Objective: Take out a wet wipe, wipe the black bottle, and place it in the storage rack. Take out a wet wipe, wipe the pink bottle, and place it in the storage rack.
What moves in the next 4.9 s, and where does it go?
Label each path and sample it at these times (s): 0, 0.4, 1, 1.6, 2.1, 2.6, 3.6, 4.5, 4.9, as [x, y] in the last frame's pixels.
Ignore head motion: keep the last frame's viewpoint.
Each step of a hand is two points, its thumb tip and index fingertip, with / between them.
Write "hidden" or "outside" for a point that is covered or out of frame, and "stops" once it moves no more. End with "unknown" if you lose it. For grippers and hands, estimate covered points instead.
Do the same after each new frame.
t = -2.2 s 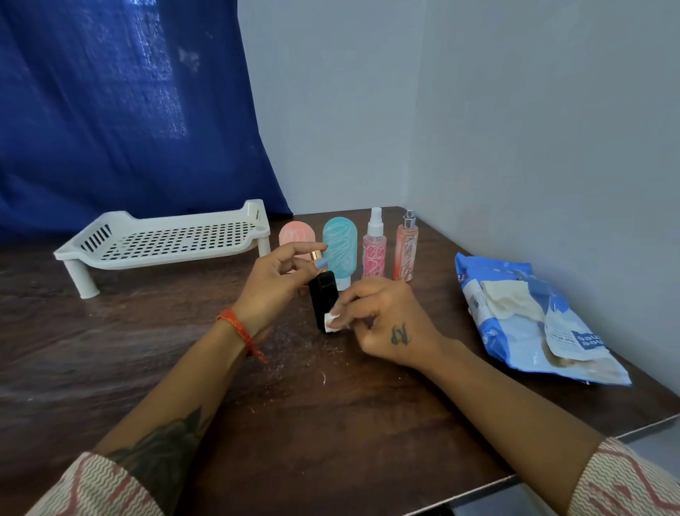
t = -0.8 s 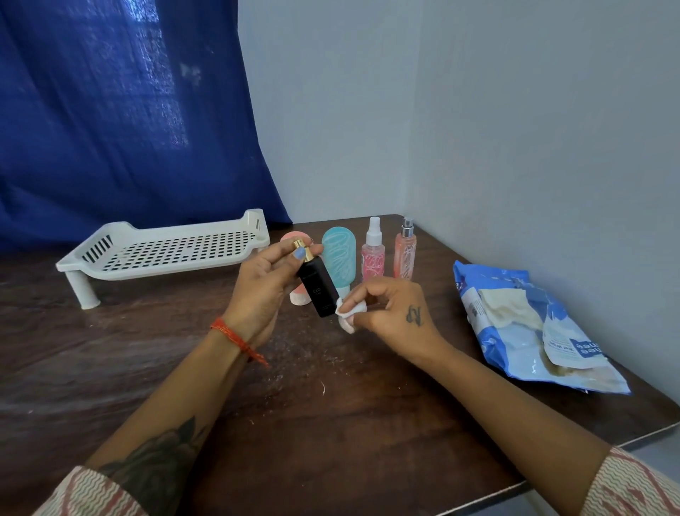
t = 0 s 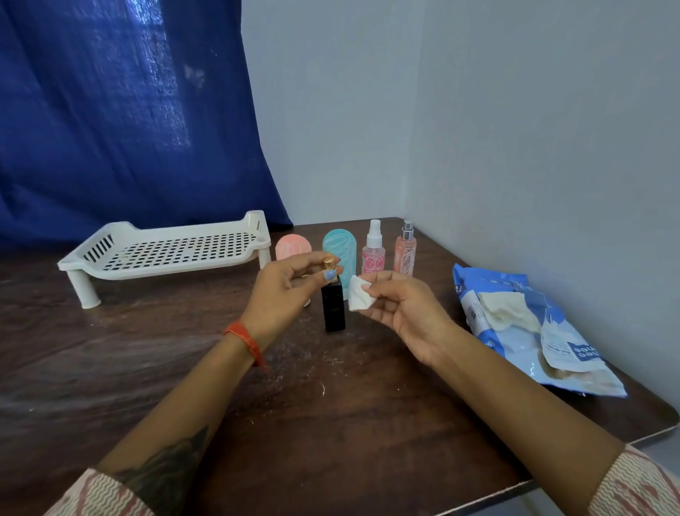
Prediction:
black perfume bottle with gold top: [333, 301] [334, 307] [332, 313] [333, 311] [333, 311] [332, 311] [228, 210] [245, 229] [248, 227]
crumpled white wet wipe: [360, 294] [357, 275] [336, 279] [352, 277] [372, 316] [375, 322] stops
left hand: [332, 272]/[335, 253] [339, 283]/[344, 261] [337, 297]/[341, 262] [338, 295]/[338, 257] [338, 295]/[337, 259] [308, 240]/[310, 228] [214, 256]/[191, 229] [223, 257]/[198, 227] [253, 251]/[232, 213]
right hand: [362, 287]/[357, 278] [352, 276]/[356, 255] [351, 286]/[338, 285] [348, 280]/[344, 264] [365, 323]/[365, 309] [321, 278]/[322, 254] [233, 185]/[230, 174] [237, 207]/[243, 191] [298, 176]/[306, 162]

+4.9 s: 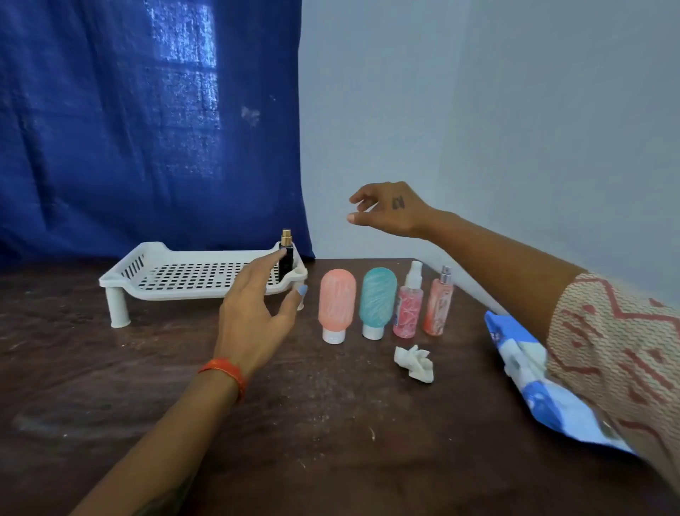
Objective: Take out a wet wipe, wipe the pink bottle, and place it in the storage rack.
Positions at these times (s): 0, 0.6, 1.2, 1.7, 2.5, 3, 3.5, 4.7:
crumpled white wet wipe: [414, 363] [414, 363] [414, 363] [414, 363] [355, 315] [363, 321] [352, 331] [358, 331]
slim pink bottle with silver top: [439, 303] [451, 306] [435, 329] [380, 376] [351, 364] [364, 364] [356, 363] [356, 363]
left hand: [303, 283]/[285, 245] [335, 338]/[338, 289] [357, 324]/[350, 276] [376, 317]/[372, 289] [333, 306]/[342, 293] [343, 311]/[352, 292] [336, 308]/[350, 294] [335, 308]/[347, 292]
right hand: [346, 214]/[351, 202] [436, 287]/[436, 274] [410, 290]/[409, 267] [352, 331]/[368, 296] [353, 325]/[345, 302] [356, 323]/[356, 308] [353, 334]/[350, 320] [352, 330]/[350, 318]

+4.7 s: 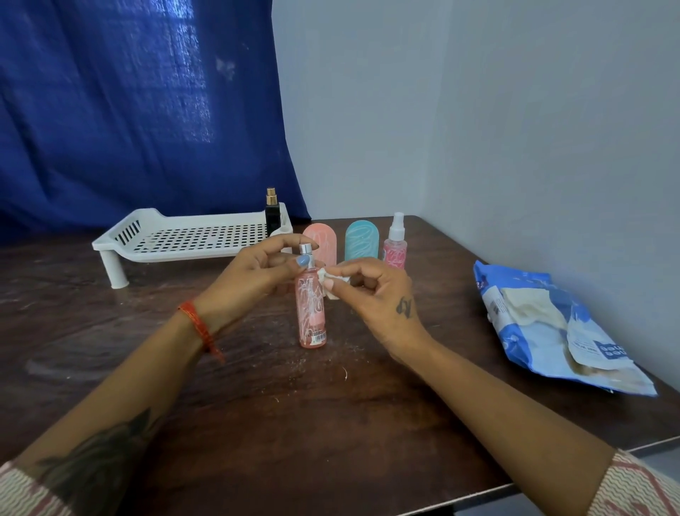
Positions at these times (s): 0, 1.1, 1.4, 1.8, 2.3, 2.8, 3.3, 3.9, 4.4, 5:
crumpled white wet wipe: [331, 280] [333, 290] [329, 288] [318, 285] [315, 284] [307, 288] [308, 288] [326, 292] [324, 292] [319, 292]
slim pink bottle with silver top: [310, 302] [303, 304] [305, 304] [305, 305] [306, 305] [306, 308] [304, 305] [300, 304] stops
left hand: [308, 258]/[321, 242] [309, 260]/[315, 244] [310, 262]/[316, 247] [307, 264]/[312, 249] [305, 264]/[307, 250] [308, 261]/[306, 251] [305, 261]/[304, 249] [304, 257]/[306, 247] [306, 254]/[315, 244] [301, 254]/[313, 246]
right hand: [325, 279]/[324, 267] [324, 285]/[320, 274] [323, 283]/[319, 270] [316, 285]/[318, 271] [316, 287]/[314, 277] [313, 298]/[303, 290] [319, 292]/[311, 286] [319, 290]/[316, 278] [314, 297]/[314, 283] [315, 295]/[312, 283]

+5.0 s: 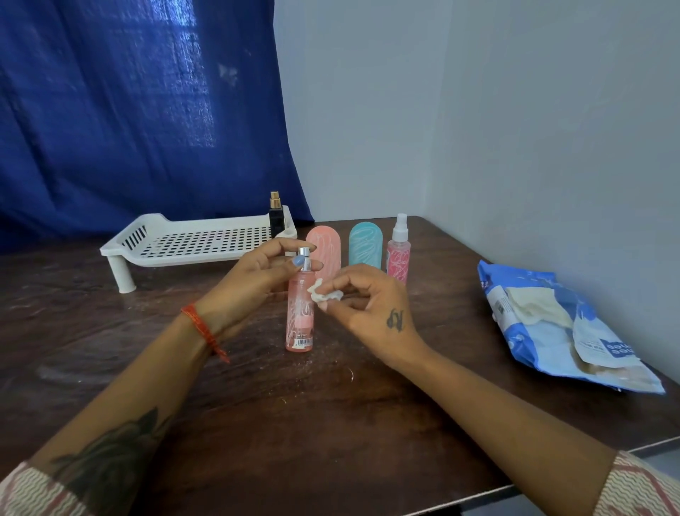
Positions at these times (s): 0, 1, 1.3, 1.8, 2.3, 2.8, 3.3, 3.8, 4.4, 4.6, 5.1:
crumpled white wet wipe: [324, 294] [323, 305] [326, 299] [323, 299] [322, 300] [320, 303] [321, 306] [320, 308] [319, 309] [316, 283] [328, 292]
left hand: [306, 256]/[318, 249] [307, 259]/[316, 248] [307, 259]/[315, 247] [307, 259]/[310, 250] [308, 261]/[309, 251] [308, 262]/[307, 251] [310, 260]/[304, 252] [309, 259]/[303, 251] [312, 259]/[304, 251] [311, 261]/[305, 253] [302, 259]/[299, 252]
right hand: [320, 297]/[317, 285] [316, 303]/[315, 290] [317, 298]/[320, 282] [318, 296]/[315, 279] [320, 298]/[314, 283] [320, 302]/[312, 288] [321, 304]/[313, 293] [318, 307]/[312, 299] [321, 300]/[312, 290] [318, 285]/[315, 263] [322, 291]/[320, 277]

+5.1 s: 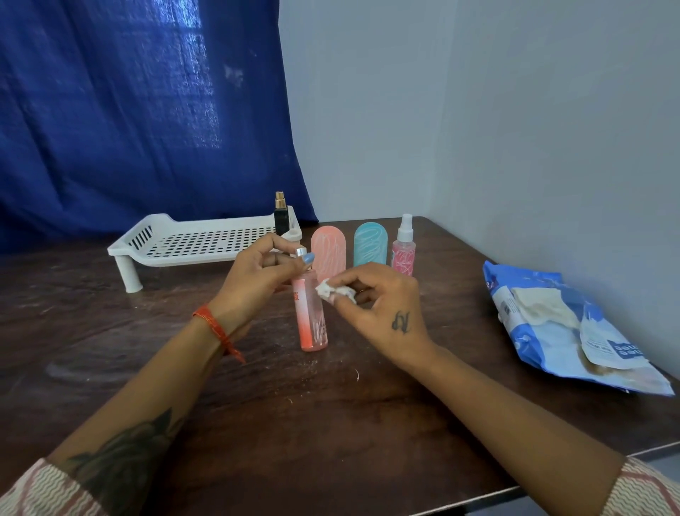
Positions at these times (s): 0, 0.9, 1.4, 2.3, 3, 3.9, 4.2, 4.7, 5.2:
crumpled white wet wipe: [334, 291] [325, 317] [326, 315] [332, 322] [313, 306] [313, 311] [320, 352] [314, 292] [334, 341]
right hand: [327, 291]/[326, 277] [320, 321]/[321, 313] [321, 320]/[318, 311] [323, 322]/[320, 319] [315, 308]/[309, 287] [309, 314]/[305, 293] [319, 350]/[306, 345] [318, 295]/[314, 285] [333, 336]/[326, 337]

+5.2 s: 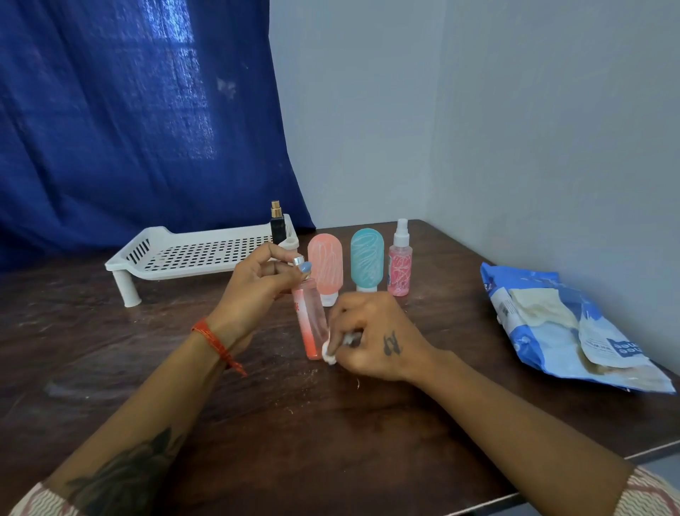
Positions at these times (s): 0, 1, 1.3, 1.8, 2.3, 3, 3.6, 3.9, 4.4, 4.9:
crumpled white wet wipe: [333, 349] [315, 286] [319, 287] [332, 291] [317, 285] [329, 278] [319, 336] [328, 308] [307, 358] [313, 345]
left hand: [305, 270]/[302, 262] [315, 271]/[312, 262] [316, 270]/[312, 258] [314, 273]/[318, 258] [313, 271]/[323, 250] [310, 270]/[326, 253] [303, 266]/[319, 251] [314, 285]/[323, 254] [317, 292]/[319, 253] [316, 290]/[317, 250]
right hand: [332, 344]/[325, 345] [329, 292]/[322, 276] [333, 285]/[321, 279] [339, 284]/[329, 281] [329, 287]/[314, 273] [338, 274]/[335, 267] [326, 335]/[317, 337] [324, 308]/[317, 294] [329, 358]/[311, 362] [328, 337]/[313, 339]

